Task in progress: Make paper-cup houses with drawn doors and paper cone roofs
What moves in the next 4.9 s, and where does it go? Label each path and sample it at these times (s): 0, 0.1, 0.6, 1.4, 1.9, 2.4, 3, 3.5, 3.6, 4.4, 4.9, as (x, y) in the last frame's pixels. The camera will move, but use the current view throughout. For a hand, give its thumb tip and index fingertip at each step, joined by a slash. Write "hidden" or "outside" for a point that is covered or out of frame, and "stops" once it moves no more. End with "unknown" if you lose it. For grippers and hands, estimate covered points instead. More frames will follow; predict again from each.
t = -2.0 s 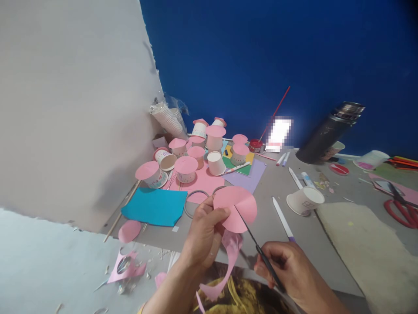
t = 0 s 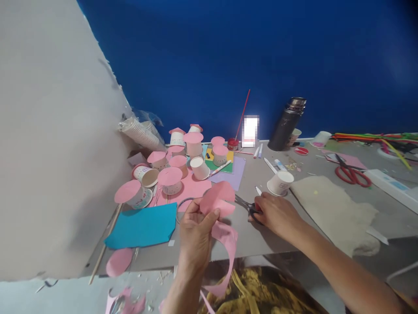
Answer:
pink paper circle: (218, 200) (216, 201) (228, 205) (235, 203) (234, 202) (240, 211) (236, 215) (239, 206) (239, 208) (238, 209) (237, 212)
left hand: (222, 208)/(210, 204) (221, 209)/(210, 203) (234, 216)/(223, 206) (245, 205)/(230, 197) (241, 209)/(234, 209) (247, 213)/(243, 213) (241, 210)/(236, 222) (234, 206)/(233, 211) (235, 205)/(234, 211) (232, 206)/(228, 211) (233, 211)/(226, 220)
right hand: (255, 215)/(258, 212) (254, 218)/(259, 217) (246, 194)/(244, 203) (248, 200)/(251, 210) (257, 200)/(246, 201) (247, 210)/(250, 218) (244, 212)/(250, 221) (245, 202)/(246, 210) (244, 203)/(246, 210) (244, 203)/(249, 213) (250, 203)/(253, 220)

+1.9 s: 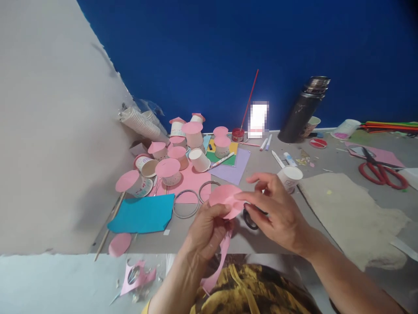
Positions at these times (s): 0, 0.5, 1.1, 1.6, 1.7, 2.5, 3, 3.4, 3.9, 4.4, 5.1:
pink paper circle: (227, 200) (230, 210) (226, 214) (231, 204) (232, 206) (230, 207) (229, 210) (229, 220) (231, 216) (233, 216) (238, 224)
left hand: (234, 207)/(227, 206) (237, 214)/(233, 213) (230, 210)/(225, 221) (224, 204)/(224, 209) (225, 204)/(226, 209) (222, 204)/(219, 209) (224, 209)/(217, 217) (229, 211)/(225, 217) (230, 209)/(224, 220) (233, 212)/(228, 220) (234, 212)/(228, 217)
right hand: (252, 199)/(239, 199) (237, 210)/(241, 218) (234, 212)/(242, 221) (238, 200)/(241, 208) (238, 201)/(240, 208) (237, 201)/(243, 211) (243, 202)/(246, 220) (236, 212)/(242, 227) (236, 210)/(239, 220) (236, 210)/(244, 222) (237, 207)/(245, 214)

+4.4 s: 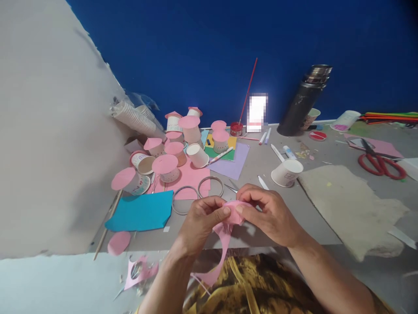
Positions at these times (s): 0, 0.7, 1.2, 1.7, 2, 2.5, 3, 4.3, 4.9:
pink paper circle: (234, 212) (239, 220) (228, 215) (231, 195) (248, 188) (240, 187) (244, 187) (241, 202) (238, 197)
white glue stick: (289, 153) (289, 153) (289, 153) (322, 138) (318, 158) (290, 193) (270, 197) (266, 200) (264, 159)
left hand: (233, 208)/(229, 215) (235, 208)/(228, 213) (224, 194)/(215, 201) (229, 173)/(223, 182) (242, 173)/(233, 183) (235, 186)/(230, 191) (240, 195)/(242, 197) (242, 203)/(244, 205) (229, 189)/(223, 195)
right hand: (237, 205)/(245, 218) (237, 203)/(246, 209) (302, 142)/(301, 146) (327, 131)/(317, 137) (339, 150)/(313, 157) (292, 205)/(282, 185) (272, 207)/(258, 190) (264, 212)/(256, 198) (270, 162)/(264, 156)

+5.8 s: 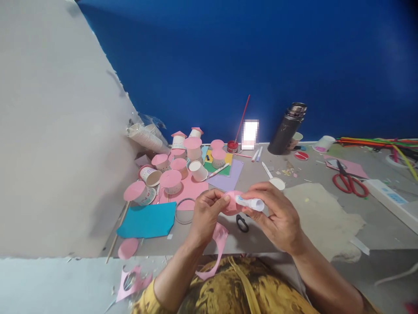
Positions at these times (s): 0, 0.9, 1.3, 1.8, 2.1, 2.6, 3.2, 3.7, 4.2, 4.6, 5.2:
pink paper circle: (232, 202) (242, 208) (243, 217) (241, 214) (246, 204) (236, 216) (232, 212) (237, 221) (238, 224) (242, 229) (236, 217)
white glue stick: (250, 203) (266, 198) (261, 211) (267, 209) (273, 205) (265, 208) (274, 225) (264, 222) (262, 218) (261, 219) (273, 223)
left hand: (231, 195)/(227, 204) (241, 204)/(235, 212) (243, 211)/(238, 219) (250, 220)/(245, 222) (246, 212)/(241, 193) (221, 198)/(232, 192) (232, 204)/(222, 196) (234, 210)/(231, 214) (238, 212)/(235, 216) (237, 216)/(237, 221) (229, 205)/(223, 206)
right hand: (245, 206)/(244, 199) (251, 201)/(252, 201) (242, 211)/(247, 223) (250, 210)/(252, 217) (254, 201)/(258, 209) (256, 219)/(251, 221) (256, 220)/(259, 217) (248, 215)/(250, 219) (248, 213)/(248, 217) (241, 215)/(247, 217) (255, 228)/(256, 214)

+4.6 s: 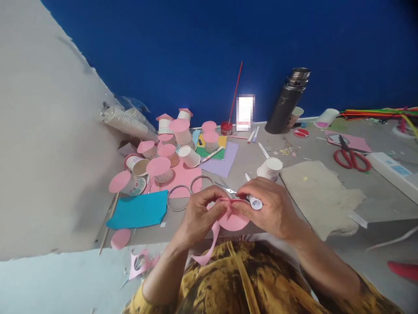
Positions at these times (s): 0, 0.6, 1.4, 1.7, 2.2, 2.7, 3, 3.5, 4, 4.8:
pink paper circle: (233, 215) (227, 202) (227, 225) (224, 227) (227, 222) (227, 224) (228, 222) (227, 226) (229, 210) (235, 216)
white glue stick: (254, 202) (267, 206) (263, 228) (261, 231) (254, 213) (252, 214) (254, 213) (254, 215) (267, 211) (253, 213)
left hand: (228, 201)/(228, 206) (220, 190)/(214, 192) (223, 215)/(221, 201) (220, 216)/(224, 213) (222, 204)/(221, 212) (225, 205)/(222, 210) (226, 206)/(223, 210) (225, 208)/(223, 212) (223, 198)/(223, 203) (232, 203)/(233, 206)
right hand: (232, 200)/(239, 201) (246, 213)/(249, 198) (238, 216)/(238, 220) (236, 221)/(233, 223) (232, 205)/(233, 212) (230, 207)/(234, 214) (229, 207)/(235, 213) (228, 208)/(233, 214) (272, 215)/(254, 207) (248, 216)/(242, 212)

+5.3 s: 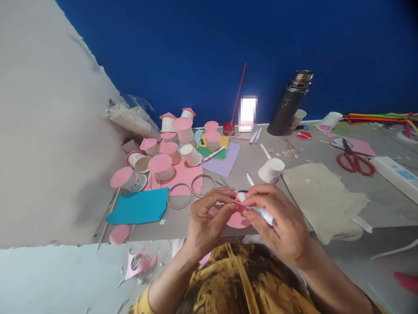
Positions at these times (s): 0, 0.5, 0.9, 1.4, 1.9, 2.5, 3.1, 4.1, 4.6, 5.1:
pink paper circle: (237, 215) (237, 214) (236, 210) (230, 210) (233, 215) (235, 213) (236, 215) (227, 189) (230, 192) (230, 194)
white glue stick: (256, 208) (254, 210) (278, 181) (261, 185) (251, 202) (255, 203) (258, 211) (250, 215) (266, 196) (260, 199)
left hand: (236, 203)/(238, 207) (236, 203)/(235, 207) (230, 197)/(227, 205) (226, 195)/(222, 202) (230, 200)/(233, 204) (231, 201)/(232, 203) (227, 205)/(235, 207) (227, 194)/(226, 191) (230, 205)/(230, 195) (231, 204)/(233, 197)
right hand: (249, 209)/(243, 208) (247, 213)/(240, 209) (276, 185)/(272, 177) (258, 186)/(254, 183) (236, 199)/(236, 202) (241, 197)/(239, 199) (240, 203)/(237, 203) (239, 199)/(235, 198) (241, 196)/(246, 207) (240, 198)/(238, 203)

